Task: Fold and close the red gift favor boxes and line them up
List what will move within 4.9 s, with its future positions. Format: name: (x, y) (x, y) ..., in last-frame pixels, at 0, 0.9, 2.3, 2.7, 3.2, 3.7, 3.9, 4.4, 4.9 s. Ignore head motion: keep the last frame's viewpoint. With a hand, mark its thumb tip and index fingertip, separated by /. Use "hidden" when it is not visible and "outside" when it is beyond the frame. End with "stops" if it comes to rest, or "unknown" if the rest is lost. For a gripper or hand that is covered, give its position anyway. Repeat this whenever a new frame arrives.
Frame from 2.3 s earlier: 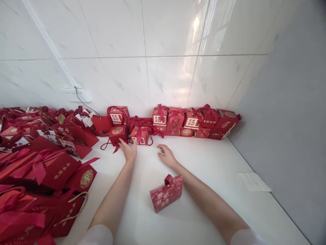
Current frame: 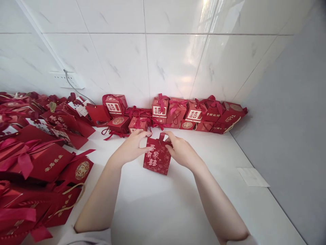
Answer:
red floral triangular gift box with strap: (157, 156) (158, 160) (157, 129) (157, 151) (163, 154) (164, 160) (164, 158) (162, 157) (155, 149)
left hand: (153, 147)/(154, 134) (153, 153)/(145, 158) (152, 136)/(152, 128) (150, 153)/(152, 142) (158, 150)/(159, 142) (165, 143)/(163, 148) (164, 143)/(163, 147) (163, 147)/(162, 147) (148, 129)/(146, 131)
right hand: (168, 146)/(161, 133) (175, 151)/(173, 153) (169, 137)/(168, 125) (182, 126)/(180, 132) (169, 138)/(172, 142) (167, 141)/(169, 144) (167, 141)/(169, 144) (165, 141)/(168, 145) (161, 157)/(160, 137)

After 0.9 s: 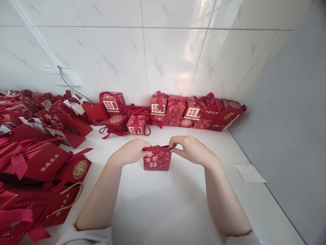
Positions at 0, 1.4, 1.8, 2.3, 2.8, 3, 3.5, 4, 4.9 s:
red floral triangular gift box with strap: (157, 158) (156, 127) (156, 149) (162, 152) (163, 158) (163, 156) (161, 156) (154, 147) (163, 125)
left hand: (152, 152)/(144, 157) (151, 134)/(151, 126) (148, 151)/(151, 140) (157, 149)/(158, 140) (163, 141)/(162, 146) (163, 141)/(161, 145) (162, 145)/(161, 145) (147, 127)/(144, 129) (150, 125)/(160, 129)
right hand: (174, 149)/(172, 151) (167, 135)/(167, 123) (181, 124)/(179, 130) (168, 136)/(171, 140) (166, 139)/(168, 142) (166, 139)/(168, 142) (164, 139)/(167, 143) (160, 155)/(158, 135) (176, 124)/(169, 122)

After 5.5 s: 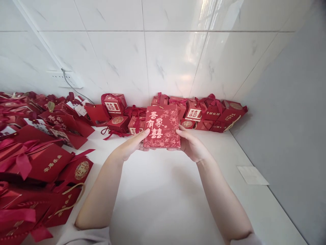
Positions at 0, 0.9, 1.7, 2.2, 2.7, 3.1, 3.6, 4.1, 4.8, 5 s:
red floral triangular gift box with strap: (162, 127) (161, 128) (158, 131) (157, 131) (155, 133) (155, 135) (156, 136) (158, 127) (159, 135) (165, 140)
left hand: (149, 130)/(156, 134) (149, 134)/(153, 141) (156, 137)/(153, 124) (153, 134)/(156, 129) (145, 127)/(164, 131) (145, 128)/(162, 131) (150, 130)/(165, 133) (158, 139)/(151, 118) (148, 128)/(148, 129) (155, 132)/(154, 132)
right hand: (175, 131)/(170, 122) (173, 133)/(169, 122) (167, 139)/(162, 128) (167, 140)/(161, 130) (164, 141)/(163, 124) (163, 143)/(161, 129) (155, 149)/(159, 124) (166, 139)/(168, 121) (173, 128)/(174, 134) (176, 127)/(175, 133)

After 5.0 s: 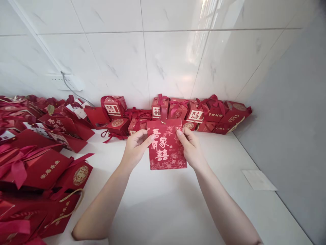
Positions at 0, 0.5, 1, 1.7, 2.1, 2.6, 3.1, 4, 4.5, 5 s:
red floral triangular gift box with strap: (166, 144) (168, 141) (172, 142) (164, 131) (168, 125) (169, 124) (169, 126) (162, 134) (165, 136) (165, 136)
left hand: (155, 137)/(155, 136) (156, 136)/(156, 141) (149, 146)/(174, 145) (163, 140)/(156, 127) (153, 134)/(154, 124) (158, 139)/(159, 133) (162, 145)/(159, 135) (153, 135)/(166, 146) (156, 138)/(164, 149) (155, 134)/(168, 147)
right hand: (178, 131)/(177, 137) (184, 129)/(181, 137) (193, 126)/(185, 126) (170, 135)/(167, 123) (180, 130)/(175, 121) (187, 124)/(177, 122) (182, 128)/(176, 125) (184, 125)/(182, 121) (173, 134)/(177, 120) (169, 137)/(174, 123)

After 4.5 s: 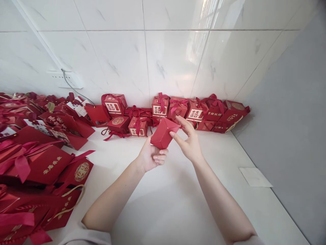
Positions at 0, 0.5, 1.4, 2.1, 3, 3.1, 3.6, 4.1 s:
red floral triangular gift box with strap: (165, 133) (165, 133) (160, 153) (163, 154) (166, 153) (167, 154) stops
left hand: (156, 135)/(164, 146) (155, 131)/(167, 144) (159, 148)/(160, 145) stops
right hand: (173, 132)/(176, 118) (169, 134)/(174, 120) (166, 143)/(166, 135) (176, 145)/(176, 148) (174, 145)/(167, 138) (174, 145)/(168, 137) (174, 146)/(172, 150) (172, 150)/(173, 151)

